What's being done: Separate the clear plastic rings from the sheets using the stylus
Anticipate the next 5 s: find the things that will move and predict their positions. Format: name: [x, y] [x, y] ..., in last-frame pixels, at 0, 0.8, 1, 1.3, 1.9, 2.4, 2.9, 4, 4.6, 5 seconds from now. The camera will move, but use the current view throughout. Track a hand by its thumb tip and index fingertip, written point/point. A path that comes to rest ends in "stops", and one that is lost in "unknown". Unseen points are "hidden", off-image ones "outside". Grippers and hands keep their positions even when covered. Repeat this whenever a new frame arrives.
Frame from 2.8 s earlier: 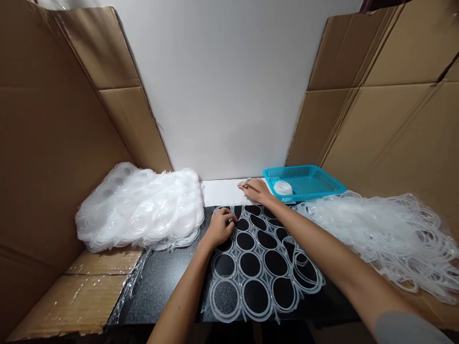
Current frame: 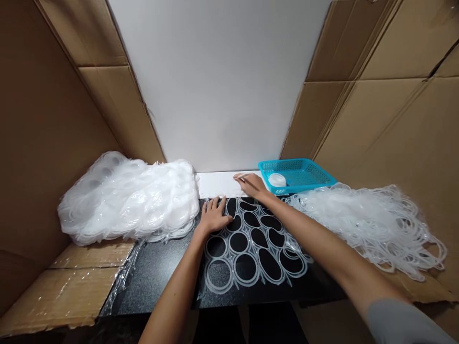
white stylus: [250, 183] [253, 206] [253, 203] [256, 202] [255, 205] [258, 210] [259, 208] [278, 195] [249, 214] [247, 216]
clear plastic sheet of rings: [251, 244] [250, 241] [251, 240] [252, 239] [252, 239] [252, 240] [257, 237] [259, 237] [255, 235] [252, 237]
left hand: [230, 217]/[226, 197] [227, 218]/[234, 207] [235, 225]/[238, 205] [231, 216]/[238, 208] [235, 229]/[240, 213] [236, 227]/[240, 206] [243, 242]/[244, 235] [244, 245]/[244, 242] [235, 256]/[237, 247] [236, 259]/[238, 246]
right hand: [235, 179]/[231, 181] [238, 217]/[236, 221] [239, 218]/[237, 221] [241, 215]/[239, 220] [241, 221]/[238, 225] [242, 223]/[237, 226] [242, 223]/[238, 225] [266, 189]/[260, 185] [234, 230]/[231, 232] [233, 235]/[232, 238]

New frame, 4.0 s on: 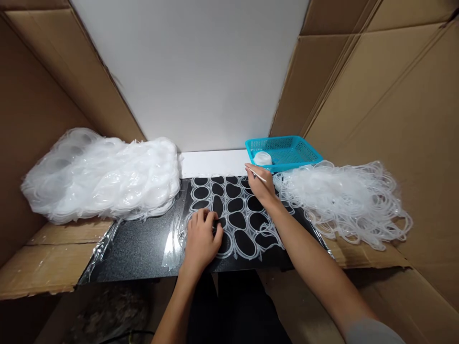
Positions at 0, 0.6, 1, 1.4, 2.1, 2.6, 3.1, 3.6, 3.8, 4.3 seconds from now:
white stylus: [257, 176] [225, 194] [223, 196] [222, 209] [242, 185] [249, 176] [223, 202] [225, 206] [224, 206] [224, 210]
left hand: [219, 224]/[219, 220] [208, 234]/[212, 226] [208, 236]/[212, 225] [209, 235]/[210, 221] [211, 234]/[209, 228] [211, 225]/[211, 213] [201, 234]/[200, 236] [204, 237]/[206, 236] [204, 236]/[208, 231] [203, 236]/[208, 231]
right hand: [245, 169]/[240, 165] [208, 210]/[206, 211] [207, 214]/[207, 217] [208, 218]/[203, 223] [231, 180]/[223, 179] [223, 182]/[216, 181] [206, 217]/[202, 220] [205, 218]/[205, 220] [205, 223]/[207, 223] [208, 225]/[208, 226]

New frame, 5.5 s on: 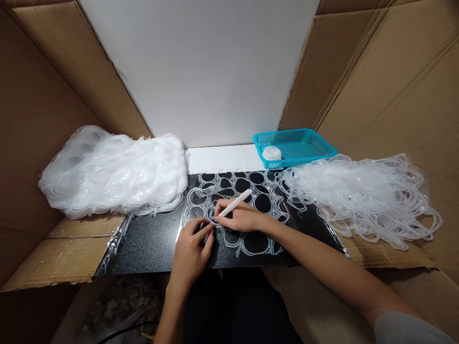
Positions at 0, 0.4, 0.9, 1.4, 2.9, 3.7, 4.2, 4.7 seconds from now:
white stylus: [235, 204] [233, 209] [234, 210] [266, 172] [249, 191] [248, 195] [255, 195] [255, 190]
bunch of clear plastic rings: hidden hidden hidden hidden [219, 180] [228, 178] [235, 178] [238, 179]
left hand: [211, 232]/[216, 226] [213, 231]/[218, 225] [212, 231]/[216, 227] [208, 225]/[209, 231] [222, 170]/[225, 173] [228, 172]/[228, 173] [236, 179]/[238, 181] [237, 178]/[234, 184]
right hand: [217, 220]/[218, 220] [217, 221]/[216, 224] [220, 205]/[214, 205] [245, 167]/[240, 163] [238, 180]/[239, 180] [237, 185]/[235, 186] [234, 177]/[241, 180] [238, 169]/[245, 172]

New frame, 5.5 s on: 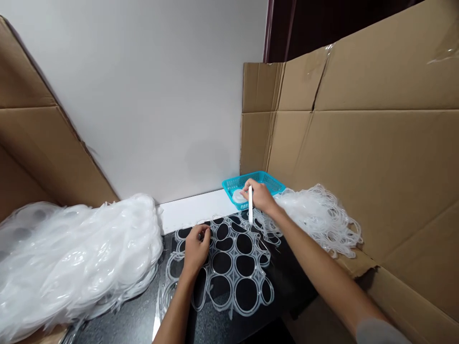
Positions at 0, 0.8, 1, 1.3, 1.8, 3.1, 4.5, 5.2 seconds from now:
white stylus: [250, 204] [245, 194] [247, 197] [247, 198] [249, 201] [215, 252] [213, 246] [214, 268]
clear plastic sheet of rings: [221, 266] [221, 266] [221, 266] [221, 266] [221, 266] [232, 252] stops
left hand: [210, 229]/[211, 230] [214, 234]/[217, 236] [214, 236]/[218, 238] [214, 236]/[218, 237] [216, 234]/[219, 237] [203, 317]/[204, 292] [212, 318]/[207, 291] [218, 314]/[210, 287]
right hand: [240, 193]/[245, 193] [243, 190]/[246, 188] [244, 191]/[245, 191] [241, 189]/[243, 191] [238, 194]/[242, 199] [200, 271]/[195, 274] [198, 272]/[201, 275] [200, 284]/[194, 290]

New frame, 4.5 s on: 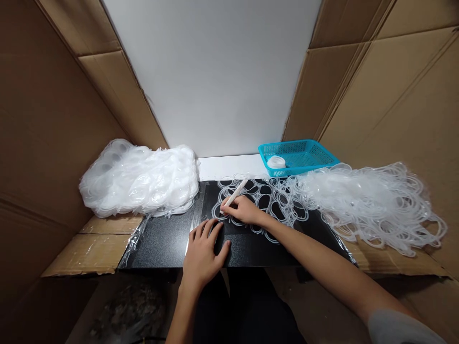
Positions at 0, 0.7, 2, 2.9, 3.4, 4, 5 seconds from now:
white stylus: [235, 194] [233, 210] [233, 204] [234, 201] [233, 205] stops
left hand: [226, 240]/[225, 224] [231, 240]/[228, 222] [227, 242]/[230, 232] stops
right hand: [220, 209]/[221, 212] [220, 217]/[215, 220] [219, 218]/[216, 222] [220, 219]/[219, 225] stops

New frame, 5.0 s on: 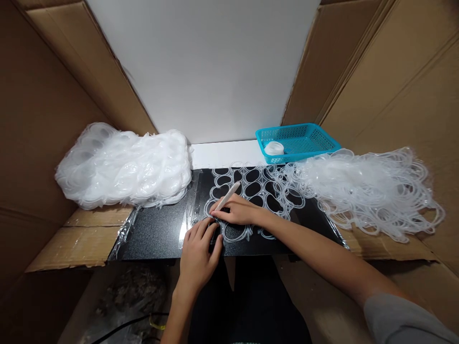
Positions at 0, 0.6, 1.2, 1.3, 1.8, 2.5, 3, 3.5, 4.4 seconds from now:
white stylus: [227, 196] [235, 192] [234, 185] [228, 188] [227, 189] [227, 190] [226, 200] [230, 204] [225, 189]
clear plastic sheet of rings: [245, 203] [247, 203] [239, 213] [240, 213] [242, 213] stops
left hand: [219, 236]/[220, 225] [220, 241]/[220, 237] [210, 246]/[212, 239] [215, 236]/[218, 229] [217, 232]/[219, 225] [216, 231]/[219, 224] [217, 233]/[219, 224] [217, 238]/[219, 236] [217, 231]/[221, 226]
right hand: [212, 213]/[210, 219] [222, 191]/[217, 191] [217, 196]/[212, 199] [212, 206]/[209, 210] [211, 209]/[210, 214] [211, 210]/[210, 215] [211, 215]/[209, 221] [215, 201]/[209, 201] [211, 207]/[209, 211]

